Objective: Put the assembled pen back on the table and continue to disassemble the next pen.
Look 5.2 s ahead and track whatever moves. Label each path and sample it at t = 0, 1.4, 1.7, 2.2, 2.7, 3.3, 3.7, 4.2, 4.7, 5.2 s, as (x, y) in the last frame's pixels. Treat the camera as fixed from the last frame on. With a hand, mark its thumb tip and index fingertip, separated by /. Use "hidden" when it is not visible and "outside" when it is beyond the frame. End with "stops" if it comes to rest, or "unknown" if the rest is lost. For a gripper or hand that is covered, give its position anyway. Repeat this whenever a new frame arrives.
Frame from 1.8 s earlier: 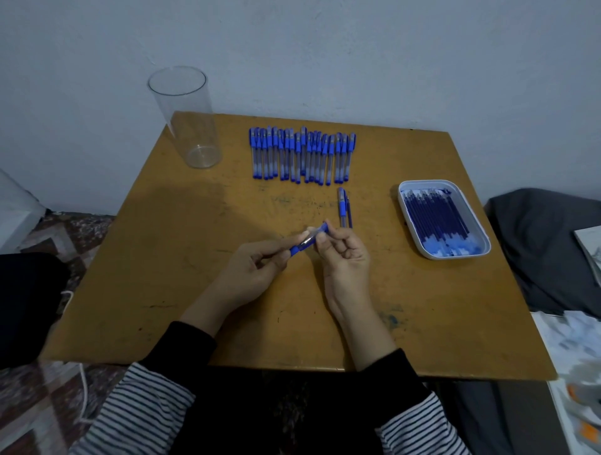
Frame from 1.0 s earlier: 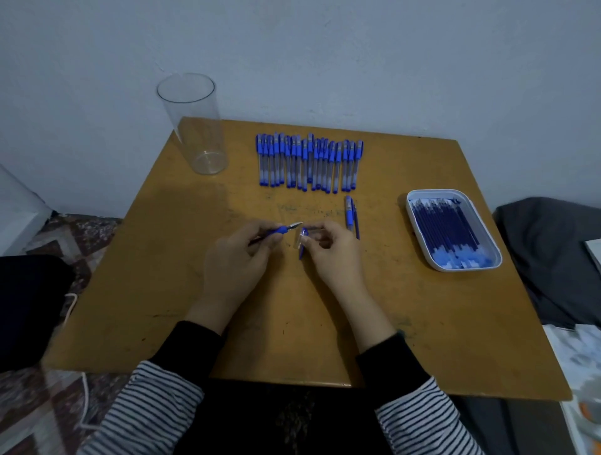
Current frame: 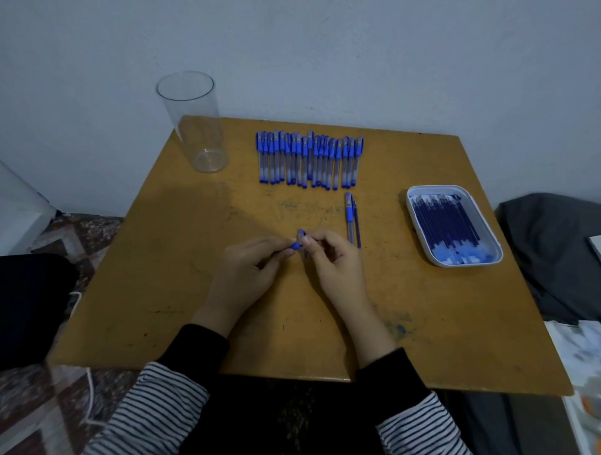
blue gel pen: (274, 253) (273, 252) (274, 252) (273, 250) (267, 247) (268, 248) (271, 250) (269, 247) (267, 244) (282, 221)
used blue ink refill: hidden hidden hidden (302, 241) (297, 236) (299, 237) (303, 240) (310, 232) (311, 225) (377, 212)
left hand: (287, 250)/(290, 241) (284, 251)/(288, 237) (284, 250)/(288, 236) (282, 248)/(287, 235) (278, 244)/(281, 231) (280, 245)/(283, 232) (282, 248)/(286, 234) (280, 244)/(284, 233) (279, 240)/(282, 228) (293, 219)/(296, 209)
right hand: (305, 238)/(301, 241) (306, 244)/(307, 242) (304, 242)/(302, 243) (314, 243)/(312, 238) (315, 246)/(308, 239) (312, 249)/(307, 238) (319, 242)/(315, 227) (326, 229)/(323, 223) (332, 224)/(331, 214) (394, 201)/(396, 187)

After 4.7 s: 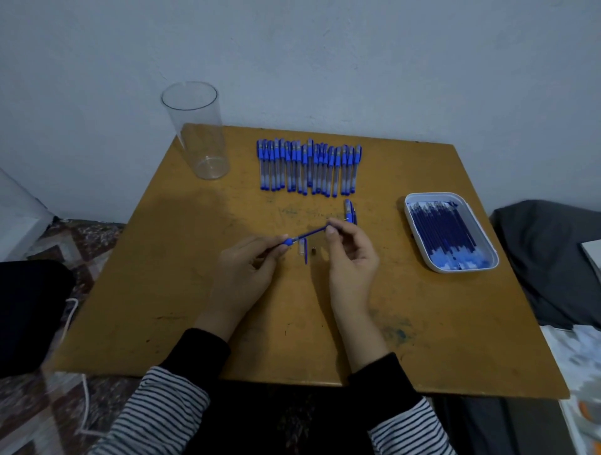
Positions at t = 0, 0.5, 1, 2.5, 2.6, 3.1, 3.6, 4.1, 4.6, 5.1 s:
blue gel pen: (269, 250) (284, 227) (297, 212) (360, 250) stops
used blue ink refill: (313, 232) (376, 219) (364, 239) (366, 232) stops
left hand: (281, 246)/(284, 234) (294, 225)/(298, 216) (306, 211)/(310, 201) (370, 246)/(374, 234) (370, 248)/(373, 237) stops
right hand: (333, 230)/(331, 220) (393, 208)/(395, 194) (363, 216)/(357, 202) (434, 241)/(430, 236) (429, 245)/(426, 239) (448, 242)/(433, 236) (451, 238)/(431, 233) (447, 238)/(431, 231) (439, 233)/(432, 220) (410, 232)/(413, 221)

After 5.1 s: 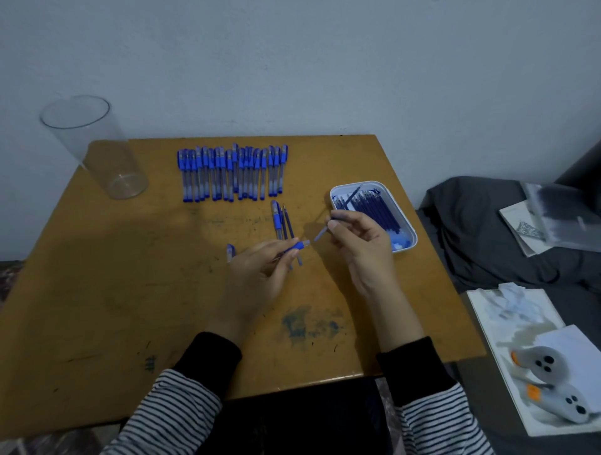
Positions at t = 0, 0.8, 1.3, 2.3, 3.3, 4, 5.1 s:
blue gel pen: (281, 253) (278, 253) (276, 252) (230, 258) (189, 274) stops
small metal pen tip cone: hidden hidden hidden hidden (241, 258) (238, 255) (218, 262)
new blue ink refill: (337, 214) (328, 217) (332, 215) (257, 240) (217, 258) (216, 257) hidden
left hand: (292, 251)/(293, 238) (290, 249)/(290, 235) (289, 248)/(286, 233) (241, 253)/(239, 239) (201, 268)/(201, 257) (199, 269)/(200, 257) (202, 272)/(204, 262)
right hand: (330, 226)/(330, 214) (323, 227)/(324, 213) (323, 228)/(324, 217) (269, 239)/(270, 227) (244, 256)/(244, 245) (240, 255)/(236, 249) (217, 258)/(218, 261)

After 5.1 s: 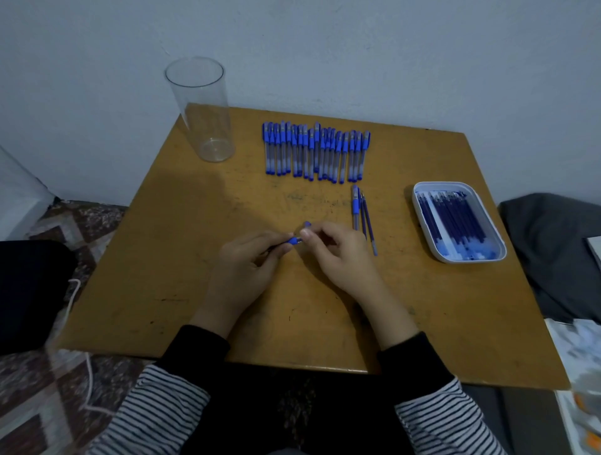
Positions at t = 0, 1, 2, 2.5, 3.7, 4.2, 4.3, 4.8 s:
blue gel pen: (273, 248) (278, 250) (261, 236) (264, 237) (270, 239) (272, 237) (275, 231) (350, 207)
blue and clear pen cap: (307, 226) (307, 226) (310, 230) (318, 223) (300, 228) (300, 225) (304, 221) (351, 187)
small metal pen tip cone: (302, 237) (304, 243) (291, 225) (295, 227) hidden hidden hidden hidden
left hand: (286, 244)/(289, 234) (288, 246)/(289, 238) (274, 235)/(276, 227) (277, 238)/(278, 228) (276, 241)/(279, 232) (276, 237)/(280, 228) (280, 234)/(284, 223) (311, 218)/(309, 203)
right hand: (303, 233)/(301, 237) (302, 240)/(302, 232) (306, 231)/(308, 216) (314, 223)/(323, 207) (299, 232)/(304, 231) (301, 232)/(307, 229) (304, 226)/(312, 225) (348, 186)/(350, 182)

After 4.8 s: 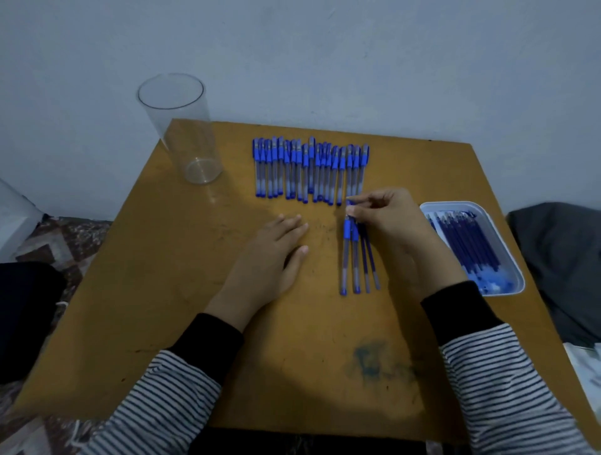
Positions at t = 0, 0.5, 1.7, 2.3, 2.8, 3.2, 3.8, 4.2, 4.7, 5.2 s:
blue gel pen: (362, 171) (362, 171) (363, 176) (359, 187) (313, 221) (295, 274) (284, 301) (284, 304) (283, 304) (279, 302)
blue and clear pen cap: (365, 153) (365, 153) (363, 153) (355, 151) (312, 174) (322, 255) (317, 289) (315, 291) (313, 293) (326, 274)
left hand: (305, 248)/(303, 229) (316, 241)/(313, 216) (325, 195)/(320, 169) (323, 189)/(322, 167) (312, 205)/(304, 178) (300, 274)/(304, 249) (299, 299)/(298, 285) (296, 302)/(300, 289) (293, 302)/(298, 287) (289, 303)/(292, 278)
right hand: (346, 210)/(348, 205) (343, 210)/(344, 202) (359, 175)/(363, 164) (360, 192)/(361, 179) (318, 246)/(319, 222) (324, 264)/(335, 233) (314, 282)/(322, 280) (318, 285)/(322, 279) (318, 285)/(321, 277) (336, 273)/(336, 256)

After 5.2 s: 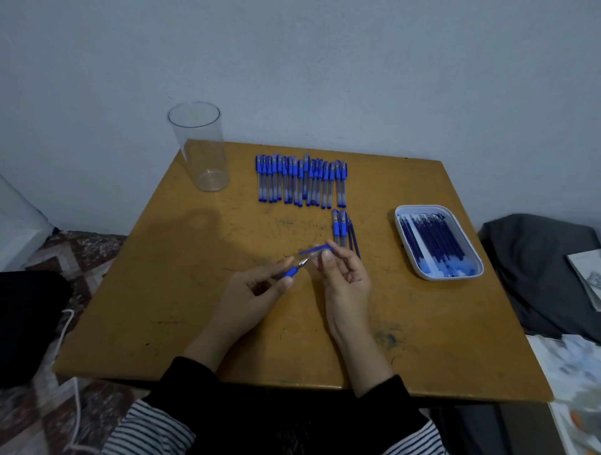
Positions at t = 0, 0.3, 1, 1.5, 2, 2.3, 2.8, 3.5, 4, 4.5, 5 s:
blue gel pen: (279, 281) (271, 270) (255, 265) (255, 266) (261, 275) (261, 274) (261, 275) (261, 275) (258, 273) (260, 275) (250, 266)
blue and clear pen cap: (317, 250) (308, 250) (295, 255) (289, 252) stops
small metal pen tip cone: (303, 263) (294, 251) (283, 252) (284, 255) (291, 266) (290, 264) (291, 267) (292, 264) (288, 260) (291, 264) (288, 272)
left hand: (288, 282)/(290, 260) (280, 273)/(281, 253) (265, 266)/(270, 251) (265, 266)/(269, 252) (270, 274)/(275, 260) (267, 272)/(274, 259) (270, 273)/(276, 259) (269, 272)/(274, 258) (266, 270)/(272, 256) (268, 273)/(274, 259) (256, 262)/(260, 248)
right hand: (326, 255)/(326, 244) (309, 256)/(312, 250) (296, 262)/(298, 253) (307, 260)/(306, 251) (291, 266)/(288, 263) (292, 266)/(288, 258) (291, 265)/(288, 263) (289, 269)/(288, 257) (291, 266)/(289, 263) (293, 265)/(291, 259) (286, 276)/(284, 268)

